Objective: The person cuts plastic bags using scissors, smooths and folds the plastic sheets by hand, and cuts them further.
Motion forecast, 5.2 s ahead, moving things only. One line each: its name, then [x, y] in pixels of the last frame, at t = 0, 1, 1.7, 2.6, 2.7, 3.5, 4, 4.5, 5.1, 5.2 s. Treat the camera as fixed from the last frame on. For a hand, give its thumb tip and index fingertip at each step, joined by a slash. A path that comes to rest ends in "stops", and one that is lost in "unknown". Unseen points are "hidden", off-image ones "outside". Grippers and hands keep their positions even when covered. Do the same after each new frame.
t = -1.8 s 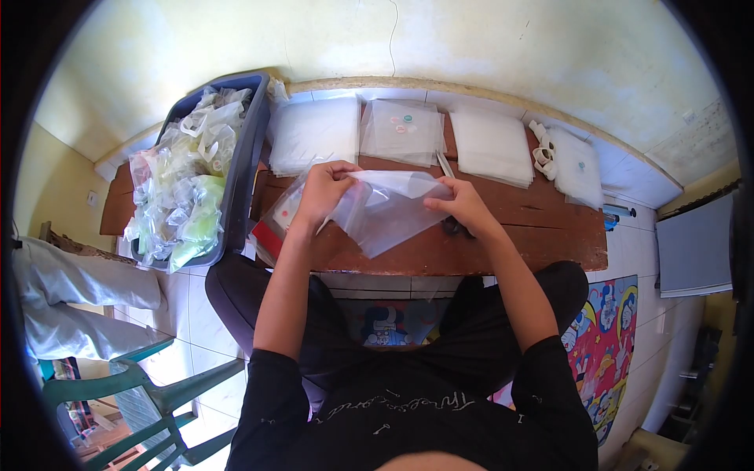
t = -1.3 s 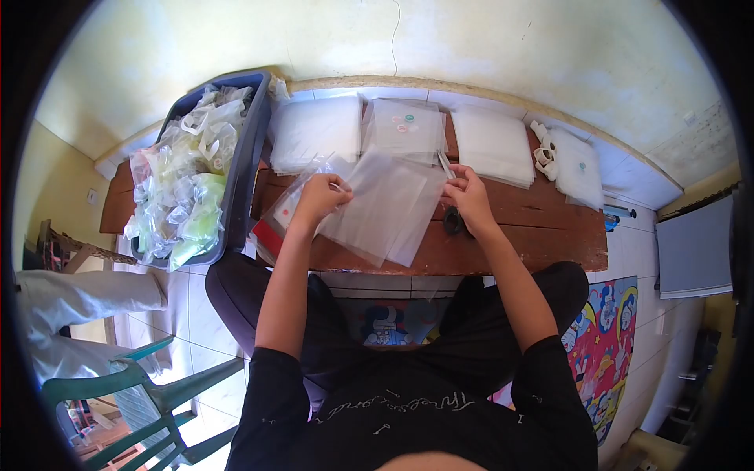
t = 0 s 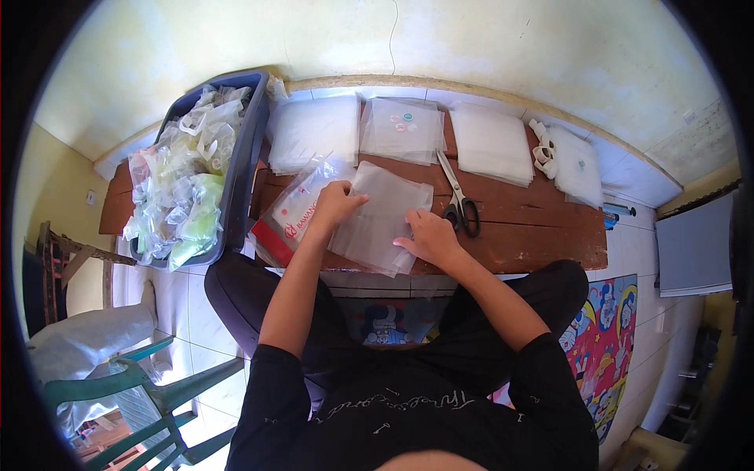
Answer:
clear plastic sheet: [381, 219] [395, 208] [393, 215] [415, 200] [421, 205] [411, 195] [406, 198] [406, 188] [402, 194] [401, 193]
left hand: [365, 198]/[352, 200] [362, 193]/[357, 198] [361, 212]/[353, 199] [366, 174]/[376, 186] [367, 175]/[384, 183] [373, 180]/[373, 171] [369, 180]/[364, 175] [363, 177]/[363, 178] [352, 163]/[356, 166] [352, 162]/[354, 163]
right hand: [399, 238]/[411, 222] [432, 205]/[439, 190] [420, 217]/[439, 182] [432, 199]/[427, 171] [435, 200]/[425, 171] [454, 188]/[452, 165] [445, 190]/[448, 173] [452, 179]/[450, 173] [446, 186]/[442, 182] [447, 183]/[444, 180]

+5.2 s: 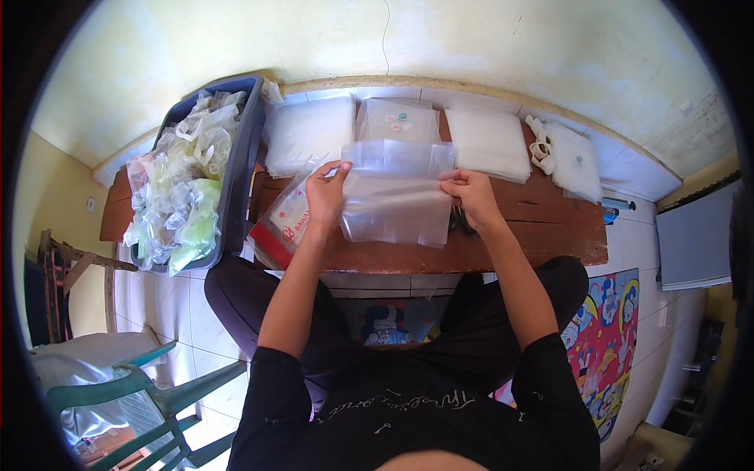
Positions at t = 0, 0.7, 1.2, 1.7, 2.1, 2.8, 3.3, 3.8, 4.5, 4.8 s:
clear plastic sheet: [397, 193] [411, 169] [374, 202] [380, 206] [377, 206] [373, 203] [374, 204] [371, 201] [364, 209] [366, 210]
left hand: [347, 163]/[349, 165] [397, 178]/[406, 177] [346, 169]/[357, 170] [344, 192]/[338, 192] [339, 185]/[336, 192] [336, 183]/[329, 191] [335, 183]/[330, 189] [332, 179]/[325, 182] [328, 187]/[321, 191] [327, 188]/[321, 191]
right hand: [443, 182]/[439, 179] [394, 218]/[392, 201] [424, 188]/[429, 176] [407, 205]/[422, 183] [405, 192]/[420, 173] [374, 213]/[378, 187] [374, 211]/[378, 186] [379, 204]/[387, 179] [372, 193]/[388, 164] unknown

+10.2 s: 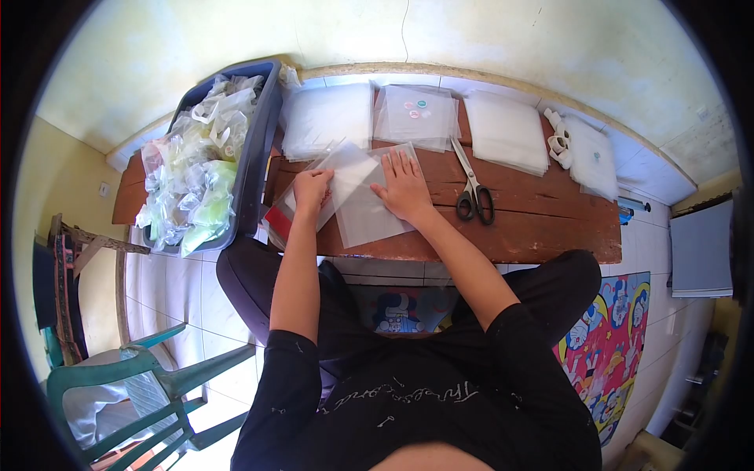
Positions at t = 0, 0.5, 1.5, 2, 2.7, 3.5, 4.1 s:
clear plastic sheet: [371, 192] [374, 194] [384, 193] [388, 192] [387, 172] [392, 159] [388, 160]
left hand: [332, 170]/[332, 174] [359, 168]/[344, 146] [385, 186]/[374, 162] unknown

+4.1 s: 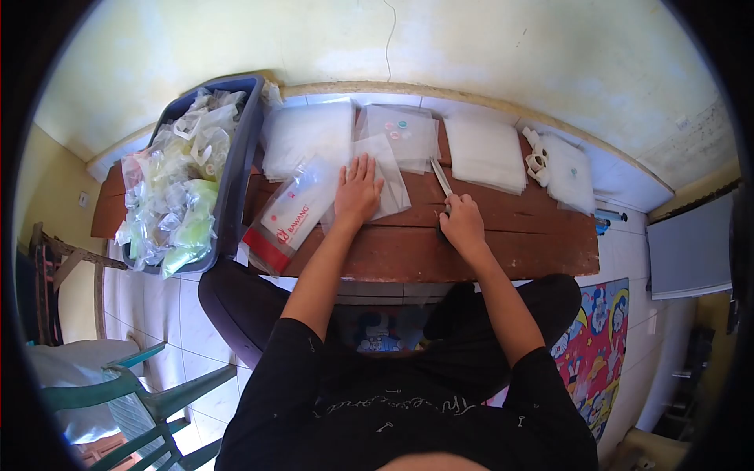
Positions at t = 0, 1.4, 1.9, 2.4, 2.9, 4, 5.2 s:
black-handled scissors: [450, 197] [439, 243] [430, 229] [426, 219] stops
left hand: [381, 180]/[370, 159] [390, 184]/[378, 158] [393, 186]/[379, 157] [395, 187]/[378, 157] stops
right hand: [443, 214]/[449, 204] [443, 277]/[451, 243] [435, 252]/[442, 226] [432, 243]/[438, 217] [435, 243]/[440, 218] stops

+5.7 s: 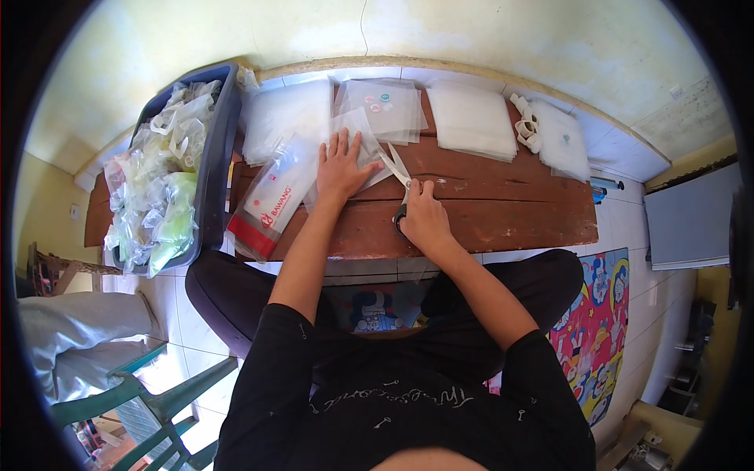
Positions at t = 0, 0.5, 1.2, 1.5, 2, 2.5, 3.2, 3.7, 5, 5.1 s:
black-handled scissors: [409, 184] [411, 188] [411, 184] [407, 180] [406, 177] [406, 176] [400, 163] [394, 149] [396, 111] [408, 130]
right hand: [405, 214]/[417, 183] [412, 215]/[421, 186] [416, 207]/[420, 182] [406, 212]/[415, 180] [408, 199]/[414, 177] [408, 202]/[417, 177] [406, 186]/[410, 166] [402, 173]/[405, 154] [391, 138]/[403, 115] [401, 160]/[415, 132]

